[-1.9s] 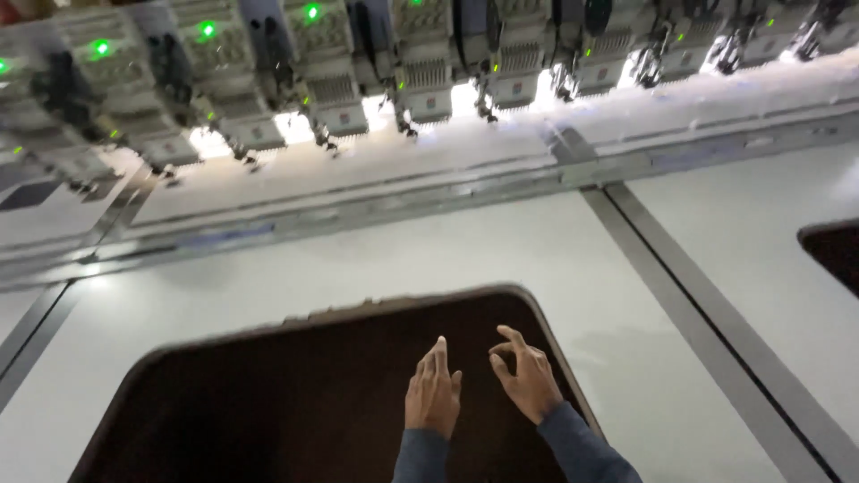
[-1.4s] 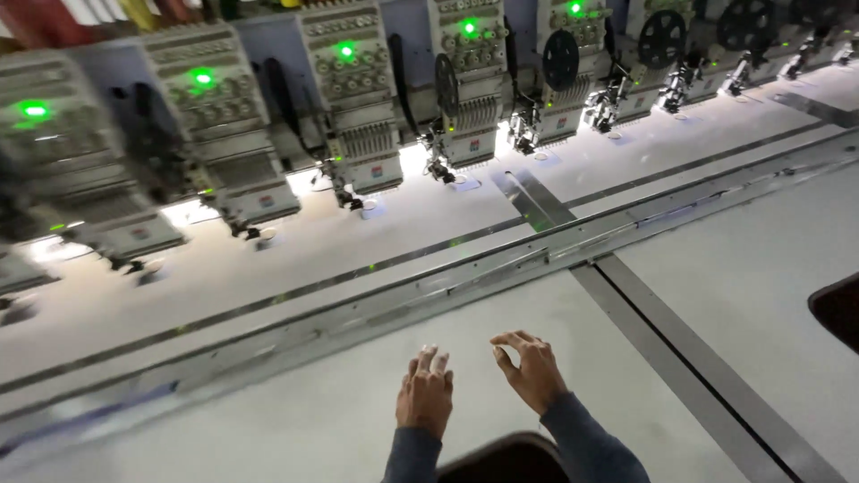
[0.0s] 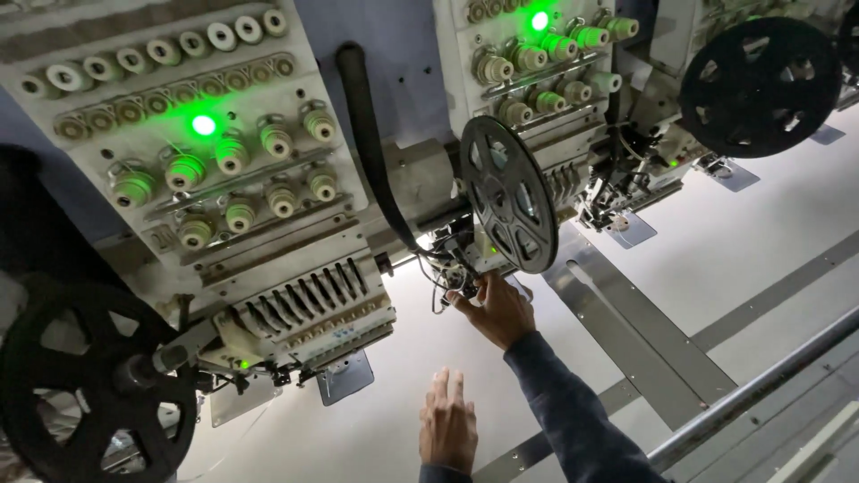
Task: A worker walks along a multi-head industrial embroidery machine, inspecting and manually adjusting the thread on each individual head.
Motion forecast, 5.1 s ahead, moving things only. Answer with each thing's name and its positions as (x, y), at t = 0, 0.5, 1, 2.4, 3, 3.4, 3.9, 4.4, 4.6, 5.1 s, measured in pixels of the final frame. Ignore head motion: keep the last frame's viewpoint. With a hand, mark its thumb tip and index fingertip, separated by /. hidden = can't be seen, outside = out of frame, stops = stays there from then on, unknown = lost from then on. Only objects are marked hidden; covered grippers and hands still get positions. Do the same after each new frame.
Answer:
thin white thread: (231, 448) (231, 448) (231, 448) (290, 437) (285, 432) (338, 412) (418, 382) stops
left hand: (468, 404)/(458, 372) (468, 423)/(453, 385) (460, 433)/(446, 396) outside outside outside outside outside outside outside
right hand: (451, 294)/(478, 291) (442, 275)/(463, 295) (442, 280)/(463, 282) (234, 374)/(280, 385) (282, 404)/(305, 399) (181, 476)/(194, 470) (155, 431)/(213, 423) (135, 425)/(196, 435) (117, 419)/(198, 430) (143, 416)/(207, 440)

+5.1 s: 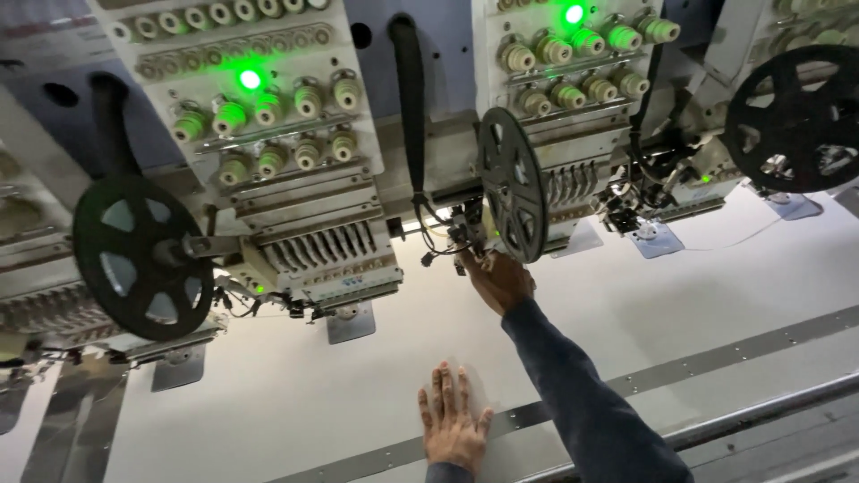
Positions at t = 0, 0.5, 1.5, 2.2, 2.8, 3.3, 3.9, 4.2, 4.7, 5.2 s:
left hand: (490, 407)/(460, 367) (496, 408)/(464, 365) (494, 407)/(461, 365) (501, 408)/(464, 367) (498, 409)/(462, 366) (398, 439)/(365, 393) (356, 452)/(281, 408) (353, 461)/(266, 412) (333, 455)/(275, 412) (204, 465)/(165, 424)
right hand: (459, 246)/(484, 280) (466, 274)/(470, 279) (452, 255)/(493, 275) (452, 233)/(476, 258) (454, 264)/(475, 274) (354, 334)/(350, 343) (258, 309)/(295, 322) (242, 296)/(270, 312) (253, 334)/(288, 329) (129, 367)/(132, 369)

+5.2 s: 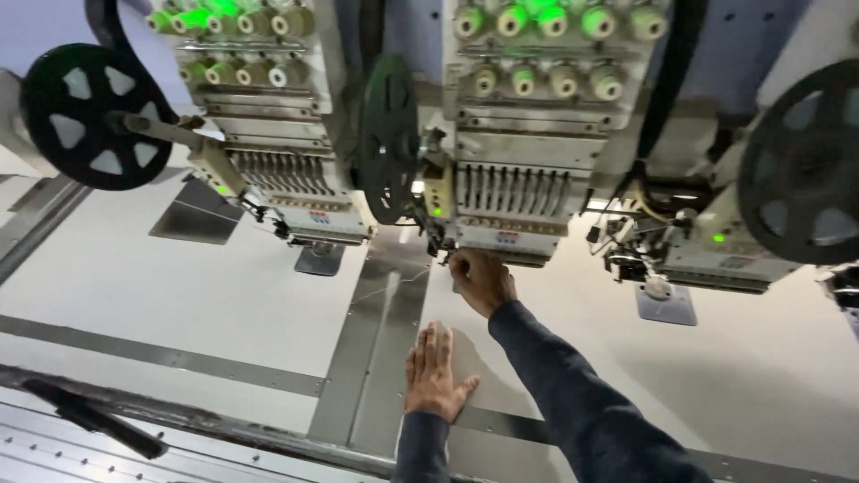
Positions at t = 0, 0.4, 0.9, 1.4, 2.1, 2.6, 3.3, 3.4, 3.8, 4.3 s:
left hand: (474, 381)/(447, 329) (482, 381)/(441, 325) (477, 381)/(443, 325) (478, 381)/(444, 325) (411, 373)/(389, 329) (338, 337)/(309, 301) stops
right hand: (457, 267)/(453, 269) (402, 237)/(434, 253) (402, 217)/(434, 234) (398, 224)/(429, 240) (372, 273)/(366, 273) (271, 244)/(279, 248) (201, 211)/(258, 224) (200, 206)/(261, 217) (218, 198)/(260, 209) (216, 215)/(254, 221)

